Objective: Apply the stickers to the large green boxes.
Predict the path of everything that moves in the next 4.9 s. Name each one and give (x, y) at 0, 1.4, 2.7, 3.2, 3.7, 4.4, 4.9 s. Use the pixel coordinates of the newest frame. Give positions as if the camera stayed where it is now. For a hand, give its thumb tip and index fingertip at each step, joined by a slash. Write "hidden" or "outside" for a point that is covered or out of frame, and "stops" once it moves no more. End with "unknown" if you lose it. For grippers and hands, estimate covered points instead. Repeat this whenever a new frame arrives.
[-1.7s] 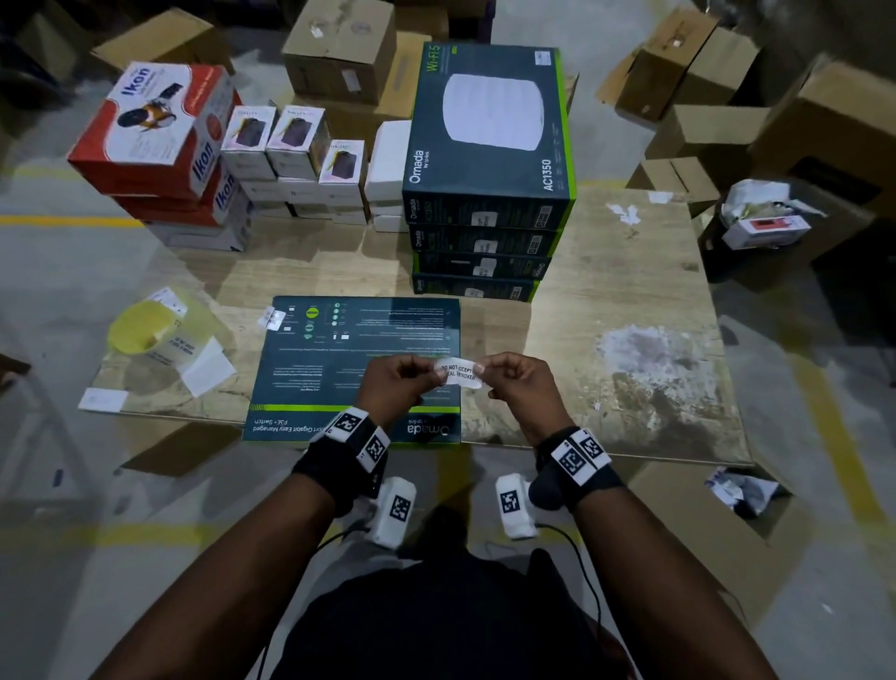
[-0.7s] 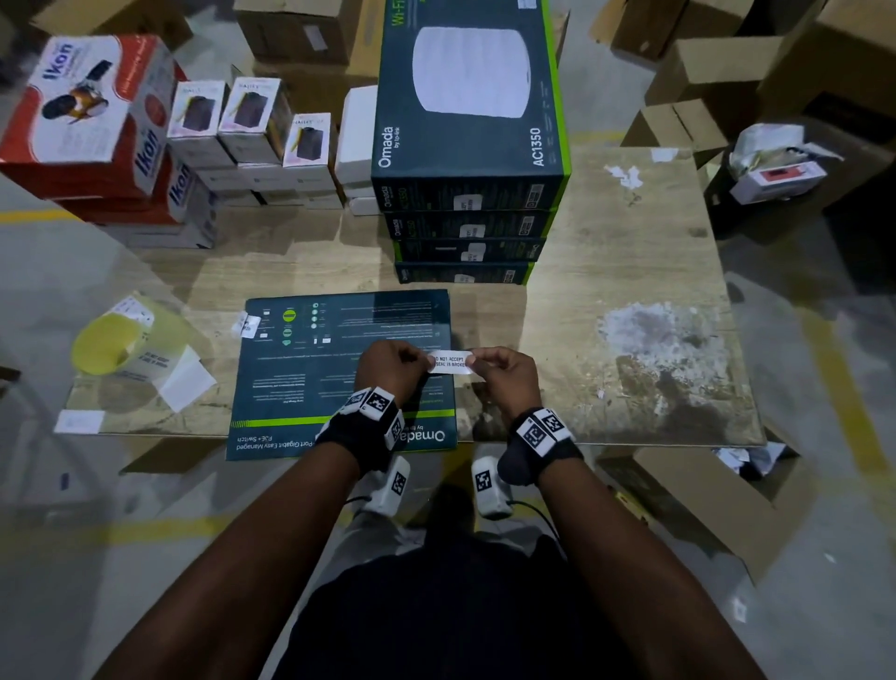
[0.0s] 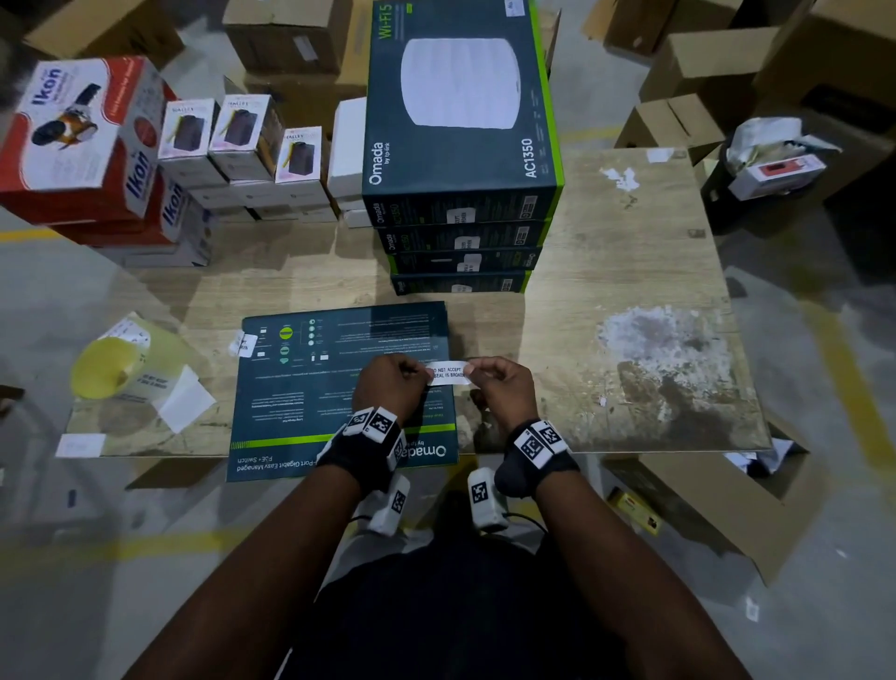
white printed seal sticker: (448, 372) (438, 373) hidden (426, 371) stops
left hand: (430, 369)/(428, 378) (424, 367)/(396, 383) (280, 403)/(273, 395) (216, 377)/(214, 378) (221, 342)/(231, 328) (225, 338)/(224, 337) (211, 333)/(215, 323)
right hand: (468, 369)/(469, 366) (446, 381)/(453, 403) (381, 371)/(401, 347) (241, 355)/(262, 334) (248, 344)/(253, 342) (252, 351)/(257, 326) (236, 335)/(246, 331)

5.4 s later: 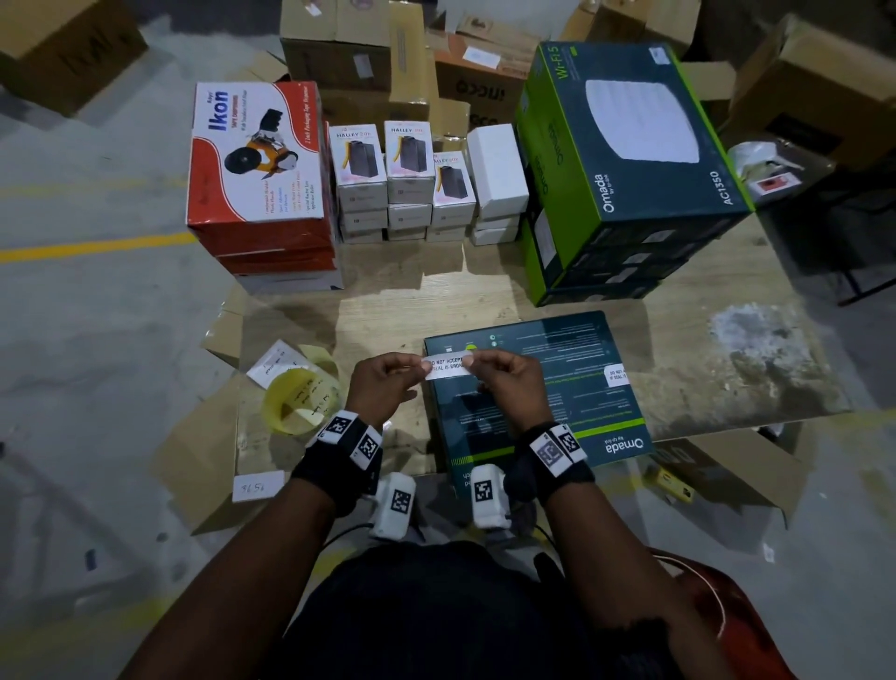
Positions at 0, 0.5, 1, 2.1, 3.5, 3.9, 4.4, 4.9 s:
dark green Omada PoE switch box: (538, 398) (538, 398) (538, 398) (538, 398) (538, 398) (542, 399) (531, 443) (550, 495)
white printed seal sticker: (616, 374) (616, 374) (616, 374) (616, 374) (616, 374) (613, 419) (610, 476) (621, 525)
white printed seal sticker: (447, 365) (442, 414) (442, 408) (441, 410) (456, 410) (463, 411) (483, 391) (525, 419)
left hand: (428, 366)/(424, 365) (422, 418)/(420, 419) (423, 414)/(421, 414) (423, 417)/(422, 418) (450, 414)/(444, 445) (484, 457)/(462, 495) (489, 472)/(474, 472) (504, 519)/(508, 528)
right hand: (467, 362)/(468, 360) (462, 408)/(463, 404) (463, 401)/(462, 405) (460, 403)/(461, 404) (504, 417)/(501, 388) (568, 386)/(562, 322) (600, 461)/(615, 390) (567, 633)/(569, 537)

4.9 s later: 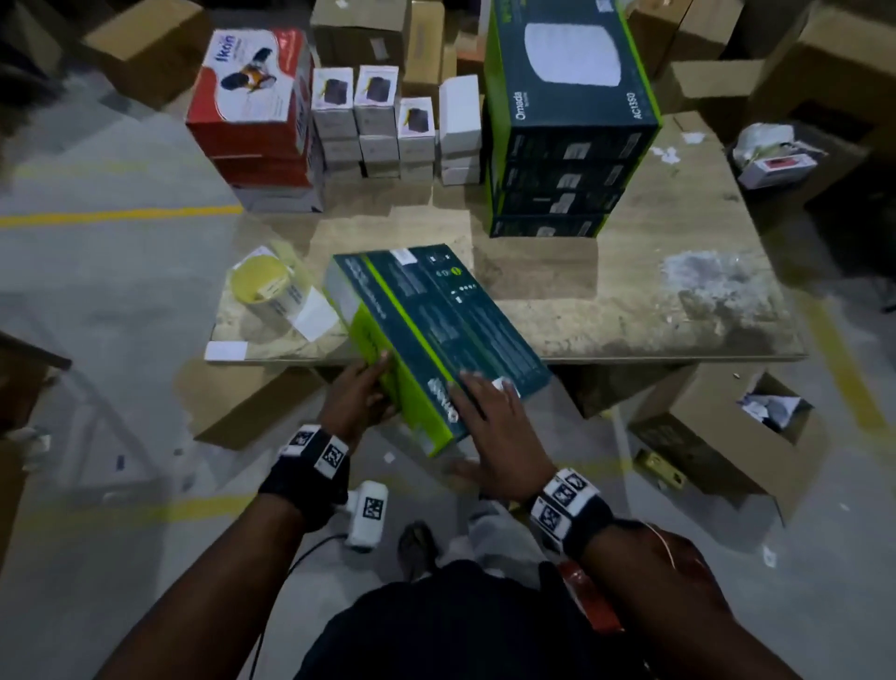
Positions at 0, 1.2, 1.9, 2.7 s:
dark green Omada PoE switch box: (434, 341) (475, 150) (606, 9) (609, 7)
white printed seal sticker: (504, 384) (473, 280) (587, 122) (585, 122)
left hand: (388, 350)/(394, 363) (397, 230)/(378, 203) (555, 50)/(525, 55) (556, 52)/(523, 49)
right hand: (440, 465)/(450, 381) (580, 235)/(598, 206) (689, 52)/(689, 33) (686, 60)/(690, 43)

